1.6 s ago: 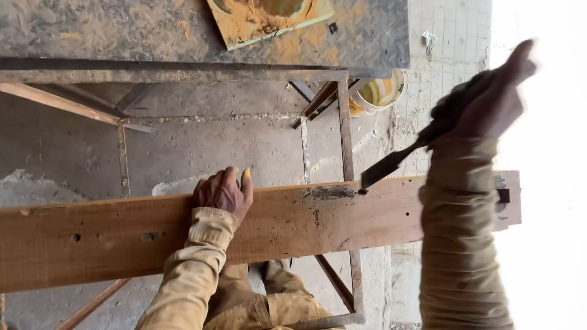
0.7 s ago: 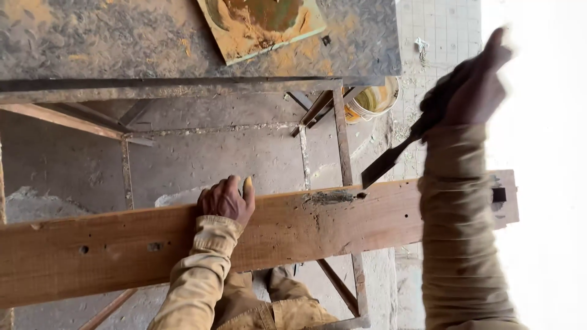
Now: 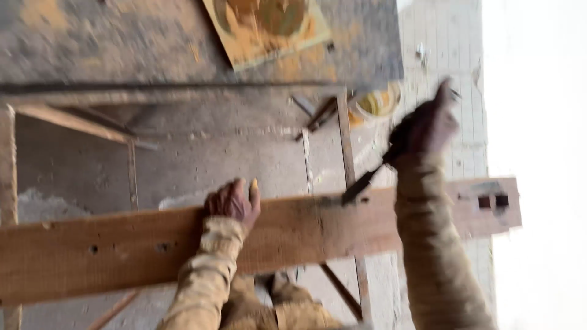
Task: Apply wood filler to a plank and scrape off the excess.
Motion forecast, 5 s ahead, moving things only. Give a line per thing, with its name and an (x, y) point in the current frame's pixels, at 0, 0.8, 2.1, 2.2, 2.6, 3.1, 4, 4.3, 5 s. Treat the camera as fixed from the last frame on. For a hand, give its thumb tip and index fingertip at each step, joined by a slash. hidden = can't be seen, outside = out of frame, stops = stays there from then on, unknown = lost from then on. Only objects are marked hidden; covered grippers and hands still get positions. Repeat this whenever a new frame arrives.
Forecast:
long wooden plank: (237, 238) (237, 238) (237, 238) (237, 238) (237, 238) (234, 233) (235, 263) (242, 284) (225, 294)
wide chisel with dark wooden handle: (385, 162) (400, 98) (364, 45) stops
left hand: (255, 184)/(244, 191) (256, 181)/(246, 185) (255, 187)/(245, 194) (255, 187)/(246, 194) (256, 183)/(246, 190) (251, 187)/(231, 195) (235, 263)/(208, 220) (251, 305)/(233, 252) outside/(264, 281)
right hand: (449, 84)/(424, 123) (441, 32)/(430, 58) (325, 213)/(331, 198) (321, 212)/(329, 198) (309, 209)/(322, 193) (276, 220)/(298, 201) (300, 285)/(322, 266) (382, 299)/(373, 286) (423, 277)/(409, 262)

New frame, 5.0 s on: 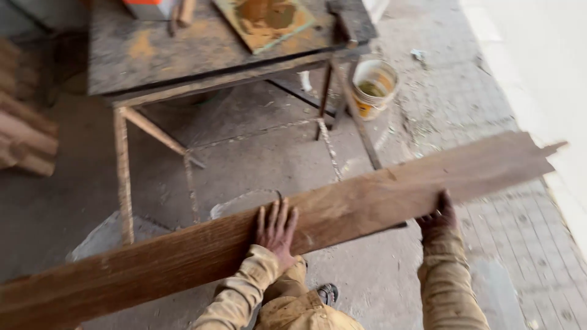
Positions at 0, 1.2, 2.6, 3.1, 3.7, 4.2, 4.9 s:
long wooden plank: (266, 232) (244, 194) hidden hidden (258, 181) stops
flat metal scraper blade: hidden hidden outside (481, 314) outside outside (519, 221)
left hand: (298, 260)/(292, 206) (286, 190)/(269, 150) unknown
right hand: (448, 190)/(436, 191) (428, 240)/(422, 244) (413, 252)/(407, 257) (462, 312)/(446, 302) outside unknown

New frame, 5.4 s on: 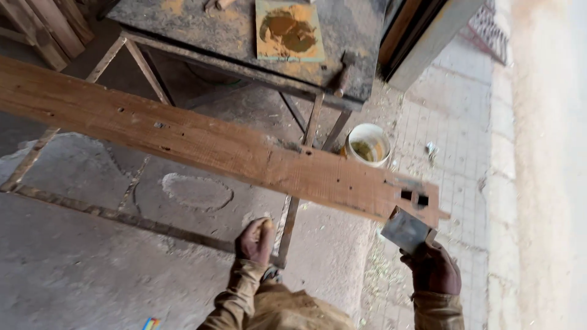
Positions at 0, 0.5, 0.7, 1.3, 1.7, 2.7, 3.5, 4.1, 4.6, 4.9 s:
flat metal scraper blade: (406, 230) (371, 95) (351, 51) (318, 13) (312, 18) outside (289, 107) (281, 115) (301, 111) (288, 106)
left hand: (269, 223)/(270, 221) (236, 143)/(233, 143) (240, 128)/(229, 125) (253, 126)/(228, 118) (253, 127)/(227, 118) (250, 117)/(225, 110) (249, 129)/(225, 126) (249, 127)/(229, 124) stops
right hand: (434, 249)/(423, 239) (393, 114)/(387, 118) (365, 71)/(364, 75) (326, 42)/(327, 44) (326, 44)/(326, 45) (314, 15)/(314, 15) (315, 127)/(310, 126) (313, 134)/(307, 134) (330, 123)/(331, 127) (318, 120)/(318, 121)

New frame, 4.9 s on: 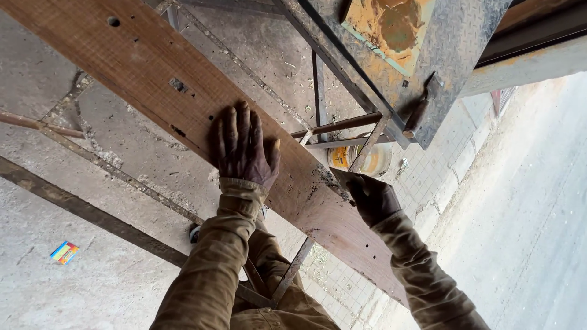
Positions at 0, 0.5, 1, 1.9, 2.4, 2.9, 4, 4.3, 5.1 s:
flat metal scraper blade: (347, 182) (352, 192) (348, 201) (357, 207) (356, 190) (350, 186) (361, 185) (377, 197) (357, 189)
right hand: (349, 183)/(347, 176) (361, 194)/(344, 184) (365, 204)/(340, 195) (369, 219)/(369, 212) (360, 192)/(351, 183) (352, 186)/(347, 179) (360, 191)/(349, 179) (374, 190)/(359, 182) (370, 196)/(355, 192)

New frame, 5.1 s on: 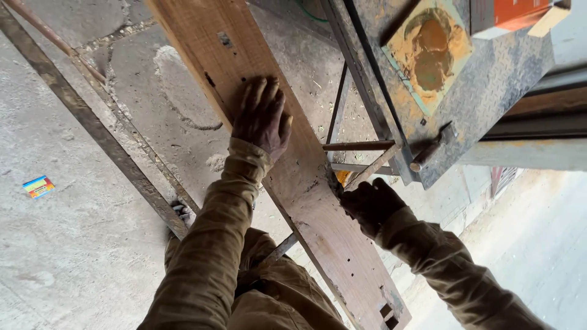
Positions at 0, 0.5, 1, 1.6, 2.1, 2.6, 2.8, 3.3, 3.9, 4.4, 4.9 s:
flat metal scraper blade: (347, 198) (341, 192) (352, 202) (348, 190) (342, 190) (352, 188) (341, 181) (336, 180) (336, 181) (317, 209) (350, 177)
left hand: (289, 115)/(280, 91) (288, 115)/(279, 93) (288, 113)/(278, 89) (288, 109)/(280, 86) (289, 107)/(281, 84) (289, 108)/(282, 84) (288, 106)/(282, 84) (289, 104)/(282, 81) stops
right hand: (357, 207)/(343, 200) (349, 207)/(344, 197) (361, 216)/(350, 211) (348, 191)/(342, 184) (348, 188)/(339, 182) (354, 187)/(348, 181) (347, 183)/(341, 175) (338, 184)/(329, 175) (340, 180)/(336, 173) (333, 191)/(325, 194) (347, 183)/(346, 170)

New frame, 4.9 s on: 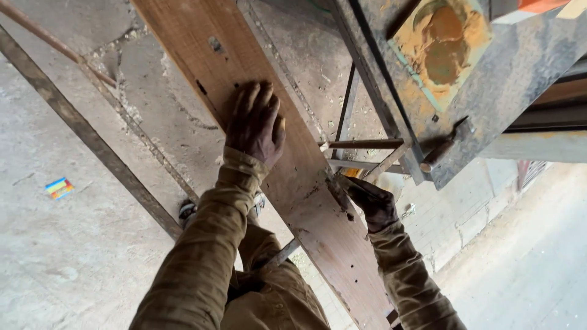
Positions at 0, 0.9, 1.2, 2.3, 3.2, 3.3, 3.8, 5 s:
flat metal scraper blade: (353, 186) (349, 187) (350, 184) (342, 186) (335, 185) stops
right hand: (351, 193)/(349, 179) (347, 195)/(337, 176) (349, 192)/(340, 178) (351, 189)/(333, 179) (339, 195)/(339, 195) (341, 199)/(344, 198) (348, 198)/(334, 186) (346, 199)/(338, 189)

